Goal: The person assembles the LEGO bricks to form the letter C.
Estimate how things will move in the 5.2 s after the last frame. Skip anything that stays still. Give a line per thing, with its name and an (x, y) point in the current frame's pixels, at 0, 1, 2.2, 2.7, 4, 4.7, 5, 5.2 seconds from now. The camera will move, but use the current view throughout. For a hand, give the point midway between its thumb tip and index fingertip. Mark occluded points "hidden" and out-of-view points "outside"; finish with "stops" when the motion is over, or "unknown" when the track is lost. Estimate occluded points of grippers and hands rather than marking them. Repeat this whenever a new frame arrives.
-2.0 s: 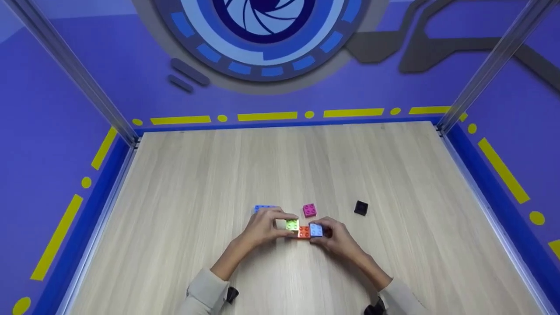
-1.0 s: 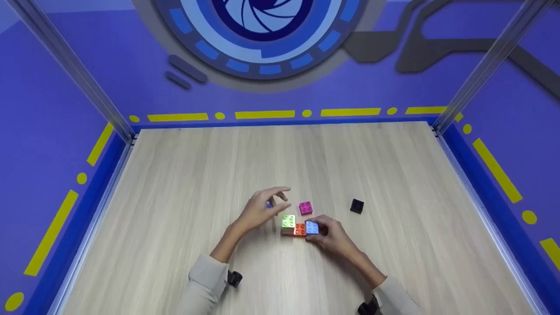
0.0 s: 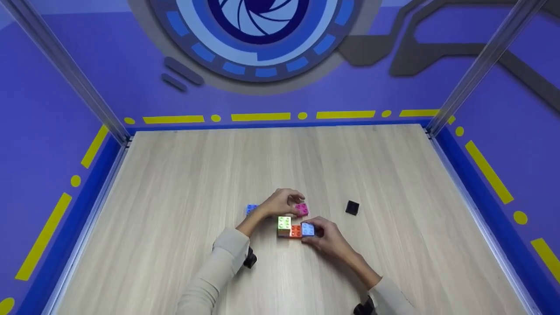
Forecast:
pink square LEGO brick: (302, 209) (298, 209) (284, 214) (284, 220) (285, 221) (279, 224) stops
left hand: (305, 209) (302, 211) (288, 217) (289, 224) (291, 230) (284, 234) stops
right hand: (306, 234) (306, 235) (307, 234) (306, 234) (307, 235) (323, 221) (306, 207) (292, 202)

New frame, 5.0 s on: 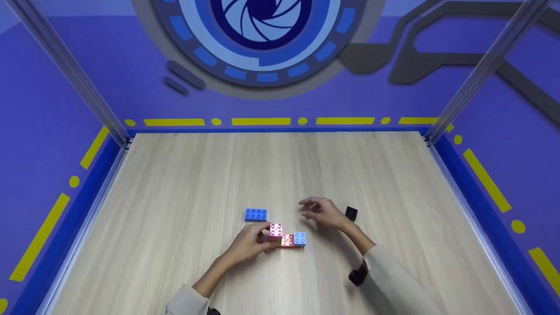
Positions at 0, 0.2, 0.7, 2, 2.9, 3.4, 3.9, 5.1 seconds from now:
pink square LEGO brick: (276, 230) (276, 230) (276, 230) (277, 230) (278, 220) stops
long blue LEGO brick: (255, 214) (255, 214) (256, 212) (295, 206) (308, 206) (312, 204) (299, 208) (292, 212)
left hand: (281, 240) (280, 240) (280, 239) (280, 239) (284, 229) (282, 226) stops
right hand: (305, 212) (290, 207) (265, 215) (300, 209) (308, 210) (312, 207) (299, 212) (293, 220)

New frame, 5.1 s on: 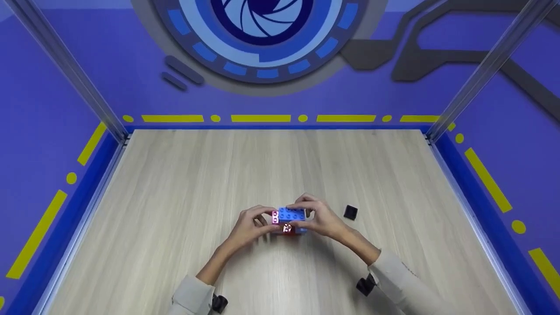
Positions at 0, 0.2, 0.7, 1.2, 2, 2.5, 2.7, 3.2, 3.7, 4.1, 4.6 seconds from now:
black square LEGO brick: (350, 212) (350, 212) (350, 212) (350, 212) (350, 213) (350, 211) (344, 211) (318, 216) (308, 217) stops
left hand: (281, 222) (281, 222) (281, 222) (281, 222) (292, 218) stops
right hand: (293, 219) (293, 220) (292, 220) (322, 202) (349, 210) (351, 216) (345, 216) (321, 220) (307, 222) stops

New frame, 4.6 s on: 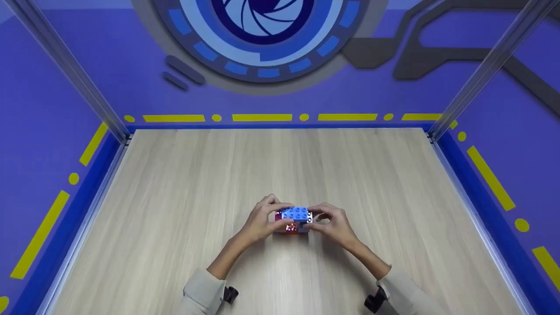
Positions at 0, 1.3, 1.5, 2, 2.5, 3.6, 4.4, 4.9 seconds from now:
LEGO assembly with orange base: (292, 227) (292, 227) (292, 228) (292, 228) (293, 227) (293, 226) (289, 216) (289, 213)
pink square LEGO brick: (278, 215) (278, 216) (278, 215) (279, 215) (279, 215) (279, 212) (279, 194) (278, 193)
long blue LEGO brick: (295, 214) (295, 214) (295, 214) (295, 215) (296, 214) (295, 208) (289, 186) (289, 186)
black square LEGO brick: (310, 217) (311, 218) (311, 217) (311, 217) (311, 216) (310, 212) (301, 192) (300, 192)
left hand: (296, 218) (296, 217) (296, 217) (297, 217) (297, 217) (283, 217) (280, 206) (279, 205)
right hand: (309, 221) (311, 221) (311, 221) (312, 221) (312, 220) (309, 233) (304, 219) (304, 217)

